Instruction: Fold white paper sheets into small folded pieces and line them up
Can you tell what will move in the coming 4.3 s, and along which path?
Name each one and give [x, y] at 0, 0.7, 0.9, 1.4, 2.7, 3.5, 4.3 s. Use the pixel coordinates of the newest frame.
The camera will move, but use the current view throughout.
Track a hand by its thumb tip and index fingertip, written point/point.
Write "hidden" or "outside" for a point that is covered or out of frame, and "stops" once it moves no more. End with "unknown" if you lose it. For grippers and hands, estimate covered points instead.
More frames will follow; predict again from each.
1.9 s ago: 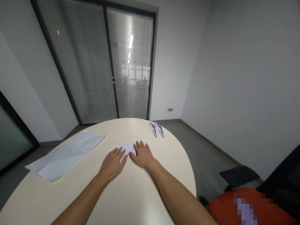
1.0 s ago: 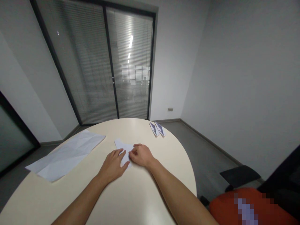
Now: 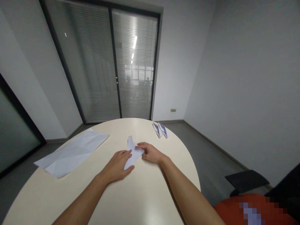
small folded white paper: [134, 154] [134, 152] [133, 151] [133, 146] stops
left hand: [132, 166]/[133, 156] [127, 156]/[131, 155] [125, 153]/[129, 154] [120, 150]/[122, 149] [117, 152]/[120, 149] [129, 157]/[127, 150] [130, 160]/[132, 151]
right hand: [144, 155]/[134, 148] [138, 158]/[134, 151] [142, 151]/[138, 150] [145, 147]/[143, 145] [146, 146]/[144, 146] [132, 155]/[139, 144] [133, 157]/[132, 148]

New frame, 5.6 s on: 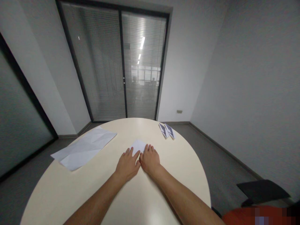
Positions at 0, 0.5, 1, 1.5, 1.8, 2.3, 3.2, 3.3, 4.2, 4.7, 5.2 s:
left hand: [138, 160]/[139, 151] [137, 158]/[138, 150] [137, 154]/[136, 146] [140, 146]/[141, 143] [141, 145]/[141, 141] [140, 154]/[140, 146] [138, 158]/[138, 149] [138, 159]/[139, 149] [138, 159]/[139, 151] [139, 161]/[143, 152] [139, 160]/[142, 153]
right hand: [141, 154]/[146, 145] [143, 151]/[143, 145] [141, 152]/[143, 145] [141, 151]/[143, 144] [143, 149]/[143, 143] [140, 151]/[139, 146] [142, 156]/[136, 147] [142, 154]/[136, 147] [148, 152]/[143, 145] [142, 152]/[140, 144] [140, 151]/[140, 144]

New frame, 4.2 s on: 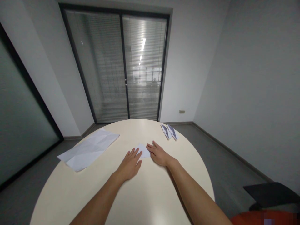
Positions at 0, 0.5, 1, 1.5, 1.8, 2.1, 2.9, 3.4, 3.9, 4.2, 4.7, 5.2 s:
left hand: [141, 161]/[142, 152] [142, 162]/[145, 154] [142, 162]/[144, 154] [141, 159]/[143, 152] [141, 158]/[143, 151] [142, 157]/[144, 152] [142, 160]/[143, 151] [142, 160]/[142, 150] [142, 160]/[142, 150] [142, 160]/[142, 150] [142, 156]/[142, 150] [136, 147]/[138, 149]
right hand: [150, 153]/[145, 147] [145, 153]/[143, 146] [143, 153]/[142, 146] [142, 156]/[144, 148] [142, 157]/[142, 147] [142, 158]/[141, 148] [144, 153]/[142, 146] [144, 155]/[144, 146] [143, 156]/[142, 148] [143, 156]/[143, 147] [143, 155]/[142, 148] [143, 156]/[140, 150]

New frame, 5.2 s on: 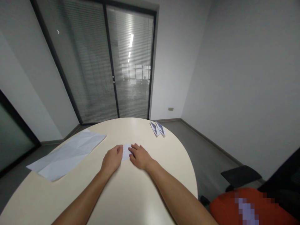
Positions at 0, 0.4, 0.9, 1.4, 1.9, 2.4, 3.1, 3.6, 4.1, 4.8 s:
small folded white paper: [127, 152] [125, 154] [125, 154] [126, 154] [129, 151] [130, 150] [131, 147] [131, 149] [129, 143] [127, 148]
left hand: [123, 146]/[125, 148] [120, 149]/[120, 143] [123, 152]/[124, 146] [123, 158]/[124, 150] [125, 158]/[127, 151] [123, 153]/[125, 150] [119, 151]/[121, 145] [122, 152]/[124, 147] [123, 151]/[124, 148] [124, 150]/[124, 149]
right hand: [130, 155]/[128, 150] [130, 155]/[126, 150] [129, 156]/[127, 148] [130, 157]/[128, 148] [138, 154]/[135, 147] [138, 148]/[136, 146] [144, 140]/[140, 135] [139, 138]/[141, 130] [130, 146]/[134, 133] [136, 141]/[135, 139]

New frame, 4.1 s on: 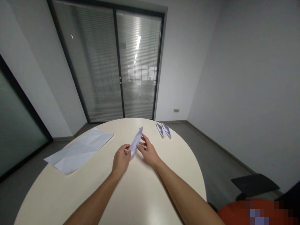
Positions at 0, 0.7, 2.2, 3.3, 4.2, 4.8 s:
small folded white paper: [136, 142] [134, 147] [135, 157] [134, 156] [139, 158] [139, 157]
left hand: [130, 150]/[131, 147] [131, 150]/[131, 148] [128, 149]/[129, 148] [129, 152]/[132, 148] [137, 161]/[140, 154] [133, 160]/[139, 153]
right hand: [137, 146]/[141, 133] [143, 142]/[142, 139] [144, 147]/[141, 147] [135, 159]/[134, 148] [139, 156]/[138, 148] [137, 169]/[138, 147]

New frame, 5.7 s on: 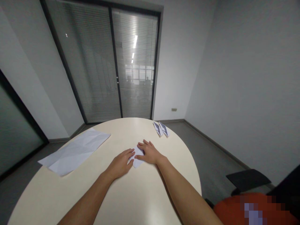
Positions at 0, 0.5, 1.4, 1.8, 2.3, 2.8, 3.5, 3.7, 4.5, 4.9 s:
left hand: [133, 160]/[137, 153] [132, 158]/[136, 153] [130, 157]/[133, 150] [134, 161]/[136, 153] [133, 159]/[134, 152] [131, 158]/[134, 151] [130, 157]/[134, 152] [131, 158]/[135, 155] [132, 158]/[134, 154] [130, 154]/[132, 154]
right hand: [135, 158]/[135, 147] [135, 166]/[137, 144] [135, 154]/[138, 144] [143, 148]/[143, 140] [133, 158]/[135, 146] [133, 163]/[133, 147] [135, 156]/[132, 148] [136, 159]/[134, 147] [138, 152]/[139, 154] [139, 154]/[140, 155]

